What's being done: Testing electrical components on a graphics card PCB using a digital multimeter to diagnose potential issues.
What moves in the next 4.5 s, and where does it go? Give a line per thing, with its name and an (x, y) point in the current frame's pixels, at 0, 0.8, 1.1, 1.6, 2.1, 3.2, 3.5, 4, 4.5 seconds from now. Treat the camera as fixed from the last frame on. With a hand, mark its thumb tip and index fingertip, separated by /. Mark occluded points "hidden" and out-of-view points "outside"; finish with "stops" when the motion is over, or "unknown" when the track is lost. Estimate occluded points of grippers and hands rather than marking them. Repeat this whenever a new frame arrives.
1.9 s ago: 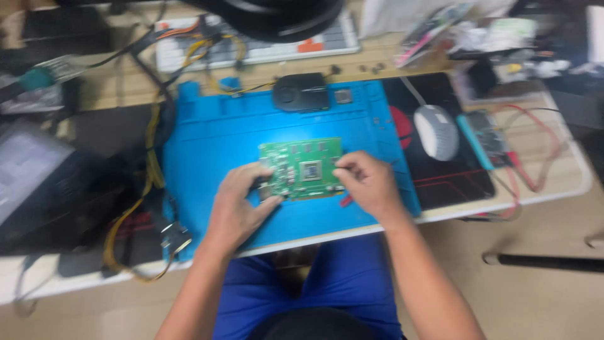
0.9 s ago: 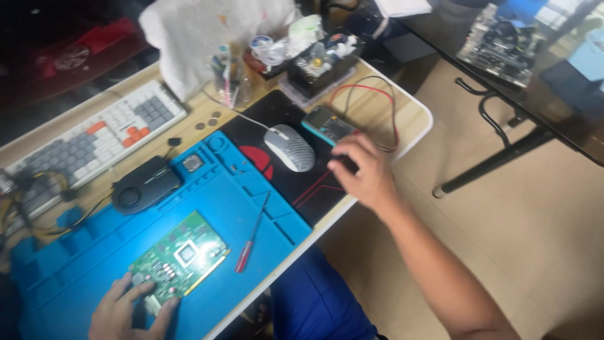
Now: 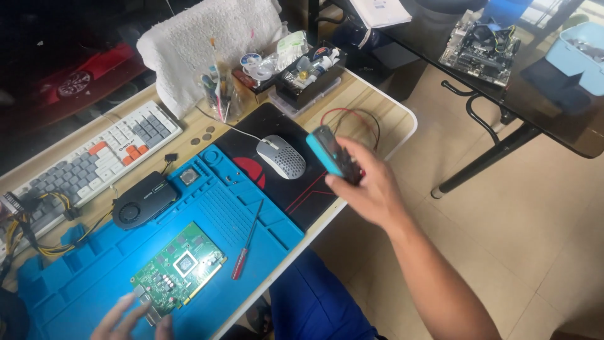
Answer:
teal digital multimeter: (334, 156) outside outside outside outside outside outside outside outside
red-handled screwdriver: (247, 242) (247, 242) (247, 242) (247, 242) (247, 242) (247, 242) (247, 242) (239, 270) (238, 188)
right hand: (329, 181)/(335, 143) outside outside outside outside outside/(204, 339) outside (253, 269)/(230, 269) (242, 198)/(233, 180)

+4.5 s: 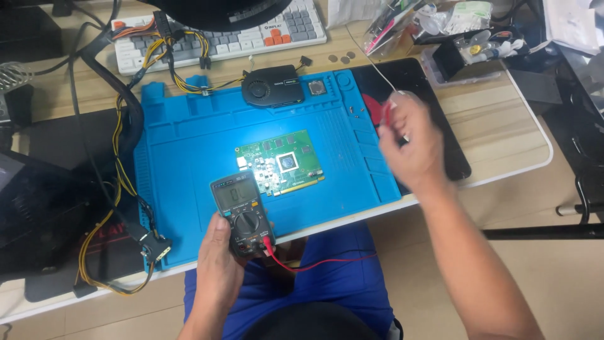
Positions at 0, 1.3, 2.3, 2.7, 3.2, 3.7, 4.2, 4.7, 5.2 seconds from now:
teal digital multimeter: (243, 214) (238, 219) (244, 258) (155, 143) (187, 134) (189, 131) (193, 138) stops
red-handled screwdriver: (388, 115) (371, 114) stops
red test probe with lead: hidden hidden hidden hidden hidden (413, 281) (419, 235) (411, 235) (281, 297)
black test probe with lead: hidden hidden hidden hidden hidden hidden (410, 252) (399, 259) (310, 295)
left hand: (221, 217)/(244, 204) (235, 222)/(234, 196) (246, 267)/(265, 243) (185, 154)/(162, 136) (211, 142)/(192, 124) (212, 144)/(166, 124) (225, 207)/(243, 177) (238, 203)/(237, 201) (291, 280)/(302, 267)
right hand: (384, 127)/(394, 104) (267, 244)/(257, 225) (281, 227)/(278, 206) (312, 276)/(309, 268) (405, 283)/(398, 281) (405, 273)/(395, 276) (422, 256)/(413, 250) (413, 262)/(407, 253) (319, 308)/(321, 299)

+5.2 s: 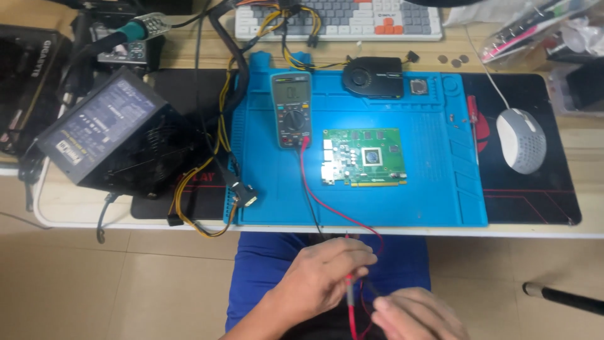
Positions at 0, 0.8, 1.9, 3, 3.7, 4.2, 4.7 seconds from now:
red test probe with lead: (350, 283) (303, 251) (324, 215) (328, 211) (346, 213) stops
black test probe with lead: (373, 291) (416, 235) (378, 219) (390, 206) (370, 203) hidden hidden
left hand: (365, 271)/(376, 262) (314, 258)/(334, 218) (335, 216)/(340, 206) (323, 223)/(340, 201) (343, 221)/(350, 199) (346, 224)/(355, 203) (345, 225)/(357, 202)
right hand: (378, 306)/(386, 299) (430, 250)/(415, 234) (362, 211)/(359, 201) (389, 211)/(376, 193) (369, 200)/(357, 193) (367, 195)/(361, 212) (368, 198)/(365, 214)

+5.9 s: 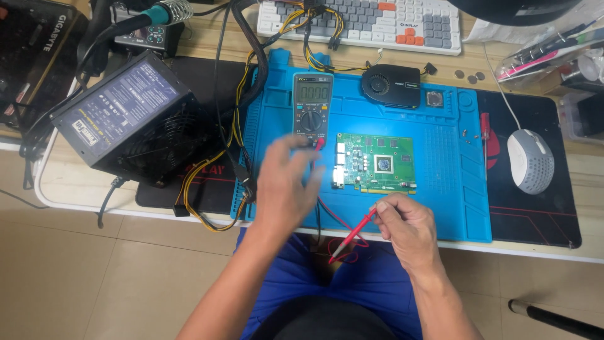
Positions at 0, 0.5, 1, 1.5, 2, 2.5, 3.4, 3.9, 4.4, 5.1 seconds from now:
left hand: (320, 169)/(321, 163) (312, 151)/(308, 142) (318, 150)/(314, 141) (316, 150)/(318, 145) (318, 150)/(306, 135) (315, 147)/(301, 133) (314, 145)/(311, 140) (318, 149)/(309, 140) (320, 150)/(319, 141) (319, 149)/(316, 144)

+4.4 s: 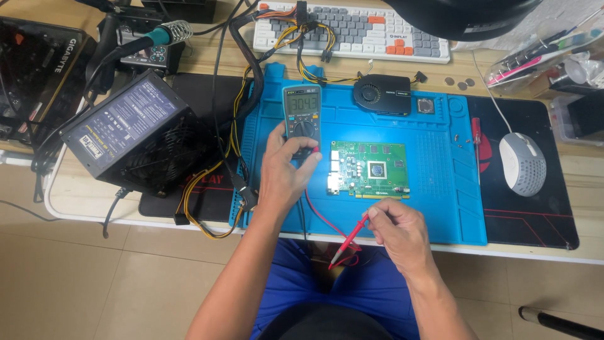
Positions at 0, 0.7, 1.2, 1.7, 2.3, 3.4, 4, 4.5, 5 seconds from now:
red test probe with lead: (351, 237) (349, 237) (349, 236) (349, 236) (349, 235) (350, 238) (337, 273) (302, 182) (300, 184)
black test probe with lead: hidden hidden hidden hidden hidden hidden (389, 299) (411, 295) (415, 189)
left hand: (315, 156)/(314, 148) (315, 156)/(312, 150) (314, 156)/(306, 147) (303, 156)/(300, 150) (305, 156)/(300, 148) (308, 176)/(318, 174) (347, 270)/(357, 255) (313, 183)/(317, 169) (319, 180)/(322, 177)
right hand: (369, 210)/(366, 223) (369, 211)/(366, 221) (369, 210)/(365, 219) (367, 210)/(363, 221) (368, 210)/(365, 221) (370, 211)/(366, 221) (382, 268)/(362, 268) (412, 283)/(403, 277) (405, 174)/(401, 163)

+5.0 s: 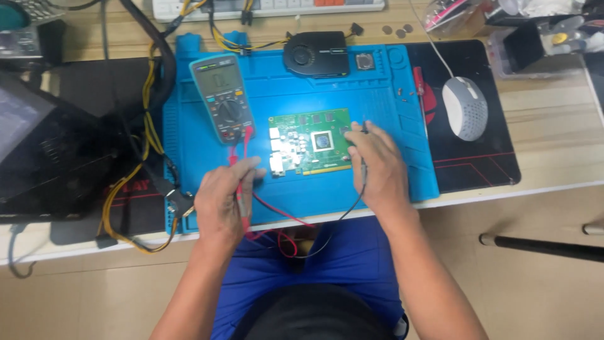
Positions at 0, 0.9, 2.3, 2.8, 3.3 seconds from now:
green graphics card PCB: (312, 143) (321, 150) (316, 132) (322, 117) (320, 116)
red test probe with lead: (236, 179) (250, 176) (260, 139) (264, 129) (262, 125)
black test probe with lead: (363, 161) (390, 149) (361, 156) (366, 144) (363, 143)
left hand: (258, 170)/(260, 166) (276, 182)/(273, 172) (283, 163)/(280, 147) (284, 154)/(279, 146) (281, 143)/(275, 130)
right hand: (351, 146)/(346, 134) (360, 154)/(376, 136) (351, 154)/(345, 137) (351, 143)/(352, 135) (347, 140)/(350, 128)

